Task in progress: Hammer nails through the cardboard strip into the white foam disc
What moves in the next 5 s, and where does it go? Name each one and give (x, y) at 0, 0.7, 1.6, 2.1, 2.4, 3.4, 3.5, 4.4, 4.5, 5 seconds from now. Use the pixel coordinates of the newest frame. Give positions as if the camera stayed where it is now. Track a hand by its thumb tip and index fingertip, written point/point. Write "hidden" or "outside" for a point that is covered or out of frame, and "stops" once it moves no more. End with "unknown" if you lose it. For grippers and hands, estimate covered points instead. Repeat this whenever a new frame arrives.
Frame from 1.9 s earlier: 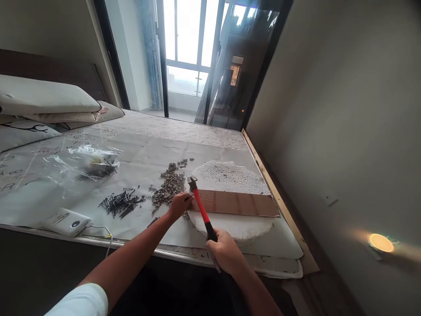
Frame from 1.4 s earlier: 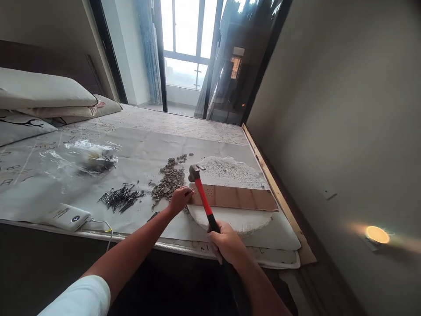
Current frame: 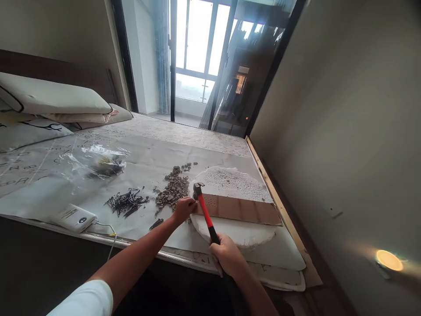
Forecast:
red and black claw hammer: (211, 227) (211, 231) (215, 222) (223, 232) (233, 234) (235, 230) (236, 231) (236, 233) (236, 233) (233, 237)
small dark nail: hidden hidden hidden (161, 218) (167, 201) (199, 194) stops
left hand: (196, 202)/(195, 208) (166, 211)/(169, 207) (157, 220)/(160, 221) (159, 219)/(160, 220) (169, 203)/(170, 204) (201, 192)/(193, 198) (200, 192)/(193, 199) (200, 193)/(192, 199) (199, 193)/(192, 199) (200, 196)/(193, 203)
right hand: (213, 250)/(212, 246) (210, 254)/(209, 251) (208, 233)/(211, 232) (217, 246)/(220, 241) (228, 249)/(228, 244) (230, 253)/(231, 248) (230, 253)/(232, 248) (231, 252)/(233, 248) (231, 253)/(233, 249) (230, 260)/(230, 257)

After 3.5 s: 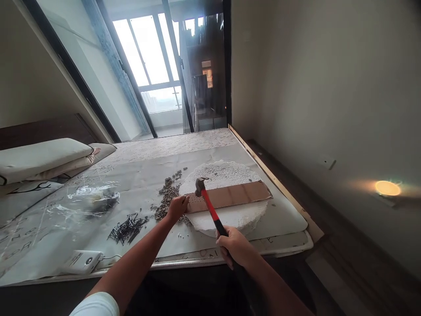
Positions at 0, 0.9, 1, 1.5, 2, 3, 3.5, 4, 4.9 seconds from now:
red and black claw hammer: (218, 222) (220, 224) (220, 223) (217, 229) (199, 220) (202, 217) (198, 226) (200, 227) (203, 228)
left hand: (188, 198)/(183, 206) (188, 198)/(182, 206) (189, 198)/(183, 207) (190, 201)/(187, 210) (190, 203)/(188, 210) (191, 204)/(189, 210) (192, 205)/(190, 211) (188, 210)/(184, 216) (159, 231)/(156, 238)
right hand: (217, 244)/(217, 239) (218, 243)/(219, 239) (218, 244)/(219, 239) (218, 250)/(218, 248) (202, 239)/(203, 235) (202, 238)/(202, 234) (203, 243)/(203, 239) unknown

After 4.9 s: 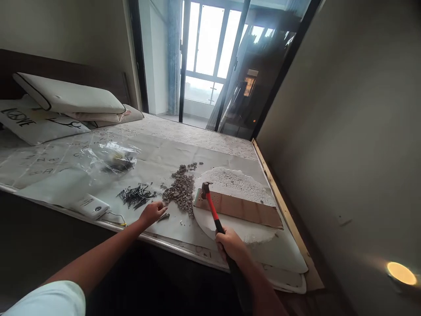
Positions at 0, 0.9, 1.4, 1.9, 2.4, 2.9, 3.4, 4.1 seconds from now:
red and black claw hammer: (218, 224) (233, 221) (236, 221) (236, 219) (238, 218) (237, 218) (226, 215) (223, 217)
small dark nail: hidden (166, 206) (195, 193) (205, 190) (207, 191) (206, 194) (206, 194) hidden
left hand: (167, 207)/(162, 212) (165, 210)/(168, 209) (197, 194)/(196, 195) (208, 189)/(204, 196) (208, 189)/(206, 194) (208, 193)/(201, 200) (207, 195)/(202, 202) unknown
right hand: (218, 240)/(219, 236) (229, 235)/(232, 233) (231, 233)/(235, 231) (231, 231)/(234, 229) (234, 231)/(237, 229) (234, 233)/(237, 231) (227, 234)/(227, 231) (225, 236)/(224, 232)

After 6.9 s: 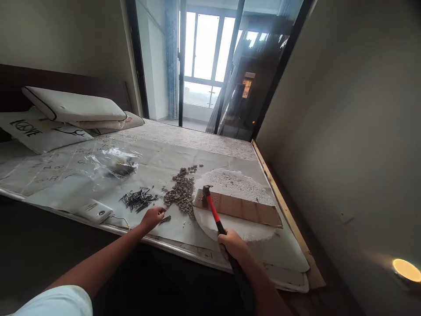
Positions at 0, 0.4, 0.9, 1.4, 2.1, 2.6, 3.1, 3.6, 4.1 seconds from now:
red and black claw hammer: (220, 226) (228, 224) (238, 223) (238, 220) (242, 218) (242, 218) (242, 218) (238, 219) (234, 219)
small dark nail: hidden hidden (170, 212) (189, 193) (209, 191) (210, 191) (209, 193) (209, 195) (209, 196)
left hand: (165, 214)/(167, 213) (166, 220)/(166, 222) (170, 214)/(169, 215) (192, 191)/(189, 195) (210, 190)/(203, 197) (210, 190)/(203, 197) (209, 192)/(202, 199) (210, 194)/(202, 200) (210, 197)/(208, 195)
right hand: (219, 242)/(219, 238) (226, 240)/(228, 238) (234, 236)/(238, 234) (235, 233)/(238, 230) (239, 233)/(242, 230) (240, 233)/(242, 229) (240, 233)/(241, 231) (237, 235)/(237, 232) (234, 236)/(233, 233)

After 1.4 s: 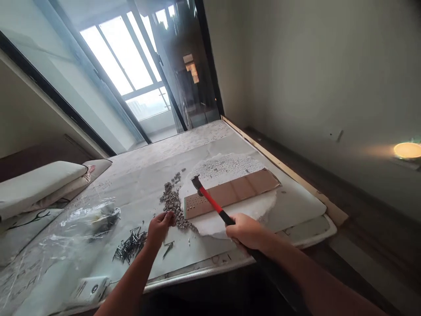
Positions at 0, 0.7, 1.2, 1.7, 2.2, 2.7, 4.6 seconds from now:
red and black claw hammer: (226, 218) (228, 214) (228, 213) (228, 213) (226, 216) (220, 220) (211, 227)
small dark nail: (172, 213) (192, 197) (194, 196) (195, 198) (198, 200) (197, 202) (195, 202)
left hand: (173, 210)/(175, 215) (193, 196)/(191, 207) (194, 196)/(191, 207) (195, 197)/(192, 209) (196, 199)/(194, 209) (197, 203)/(195, 201) (196, 209)/(199, 208)
right hand: (230, 234)/(231, 230) (233, 233)/(233, 229) (233, 233)/(233, 226) (234, 232)/(234, 229) (232, 236)/(230, 232) (228, 241)/(225, 238) (218, 251)/(219, 246)

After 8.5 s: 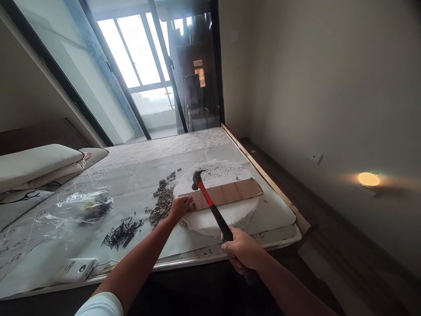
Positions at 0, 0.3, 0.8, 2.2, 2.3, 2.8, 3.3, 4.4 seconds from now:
red and black claw hammer: (216, 212) (216, 212) (209, 215) (206, 217) (203, 226) (205, 221) (207, 218) (225, 227)
left hand: (192, 197)/(192, 205) (193, 199)/(189, 208) (193, 200)/(190, 208) (194, 205)/(193, 210) (194, 205)/(193, 210) (194, 206)/(193, 211) (187, 207)/(184, 212) (160, 242)/(160, 242)
right hand: (223, 247)/(223, 238) (224, 249)/(223, 239) (224, 255)/(219, 248) (215, 262)/(216, 256) (216, 264)/(217, 260) (216, 266)/(217, 261) (216, 265)/(217, 259) (227, 256)/(230, 251)

